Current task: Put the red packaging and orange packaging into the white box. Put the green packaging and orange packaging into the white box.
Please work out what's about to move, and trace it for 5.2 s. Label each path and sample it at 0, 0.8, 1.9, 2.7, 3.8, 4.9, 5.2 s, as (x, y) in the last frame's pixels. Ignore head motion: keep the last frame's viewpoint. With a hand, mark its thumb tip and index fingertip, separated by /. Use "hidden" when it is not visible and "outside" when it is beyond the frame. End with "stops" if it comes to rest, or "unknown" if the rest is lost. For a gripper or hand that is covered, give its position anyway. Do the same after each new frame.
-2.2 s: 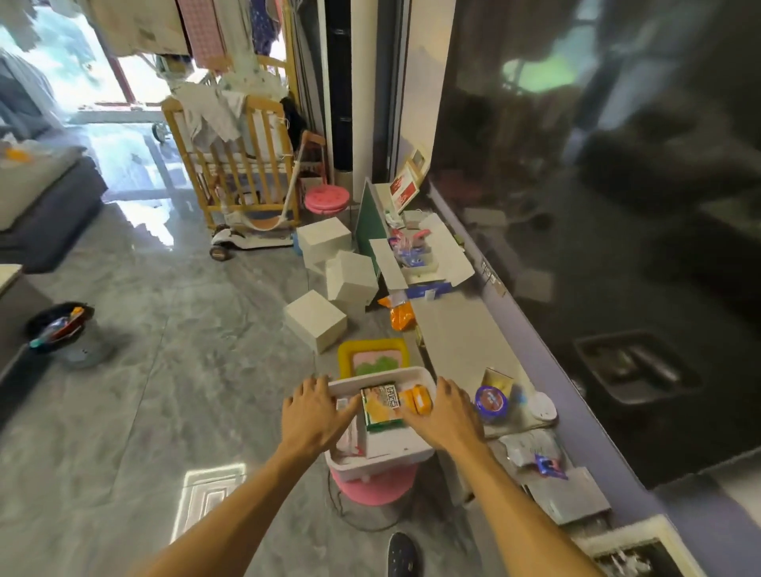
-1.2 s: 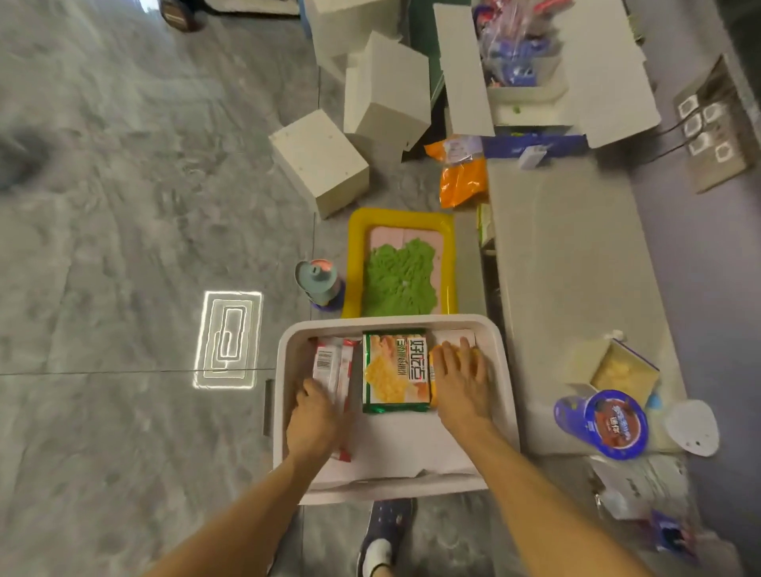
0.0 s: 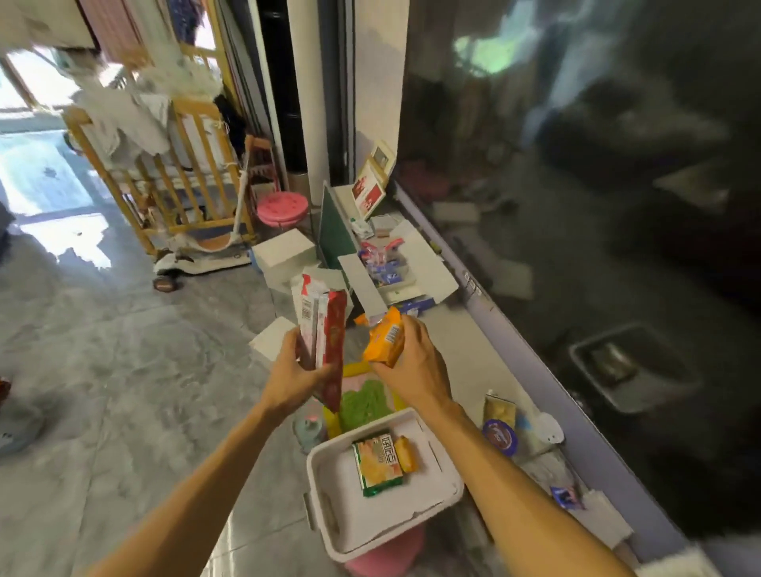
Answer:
red and white snack package: (322, 335) outside hidden hidden hidden hidden hidden
small orange snack packet: (384, 338) outside hidden hidden hidden hidden hidden
left hand: (340, 369)/(315, 334) outside unknown
right hand: (366, 361)/(402, 312) outside unknown

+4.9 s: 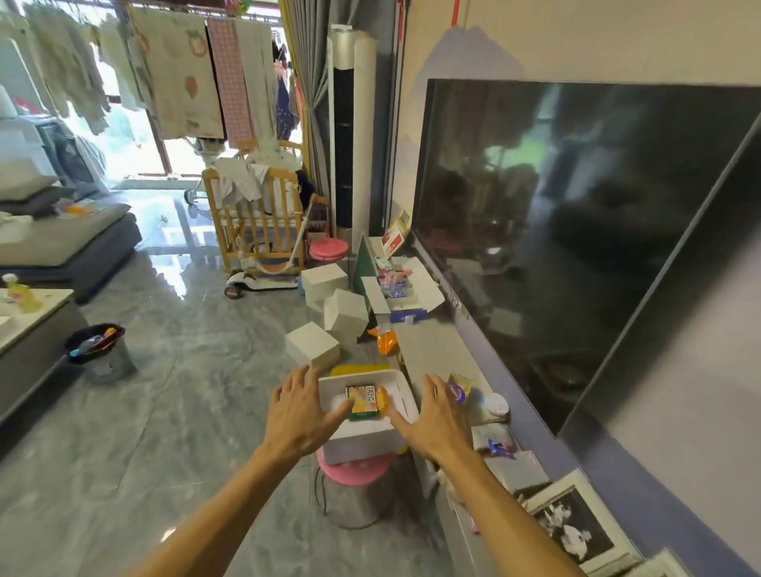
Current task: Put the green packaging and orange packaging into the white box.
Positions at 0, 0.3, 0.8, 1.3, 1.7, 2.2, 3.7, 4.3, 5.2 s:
green cracker package: (363, 400) (363, 400) (363, 400) (363, 398) (363, 392) (358, 322) (624, 520) outside outside
small orange snack packet: (383, 400) (383, 400) (383, 400) (381, 400) (383, 391) (387, 317) outside hidden outside
left hand: (356, 395)/(324, 363) (364, 349)/(333, 338) (369, 354)/(345, 360) (368, 401)/(351, 405) (359, 398)/(350, 396) (356, 327)/(346, 320) (588, 522)/(606, 467) outside outside
right hand: (390, 401)/(424, 373) (385, 353)/(411, 335) (381, 371)/(393, 365) (374, 405)/(388, 395) (377, 399)/(388, 387) (384, 323)/(396, 308) outside unknown

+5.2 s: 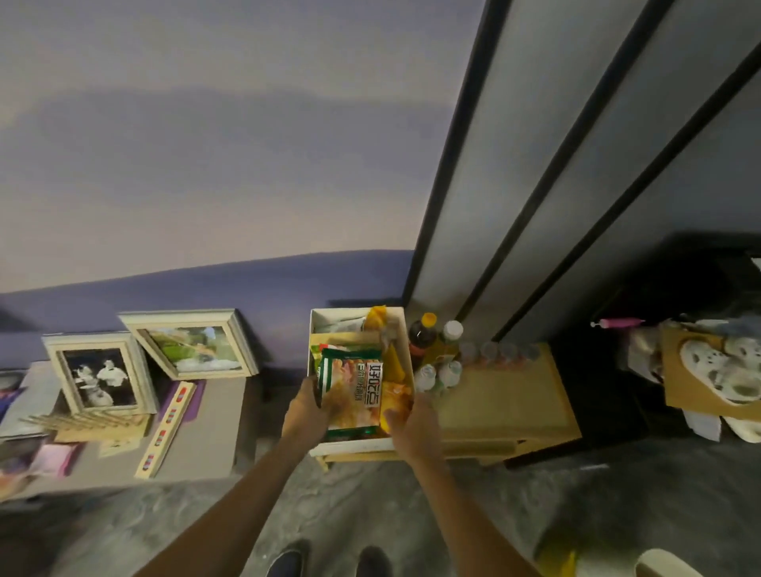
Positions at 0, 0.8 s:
right hand: (385, 407)/(402, 399) (398, 418)/(404, 399)

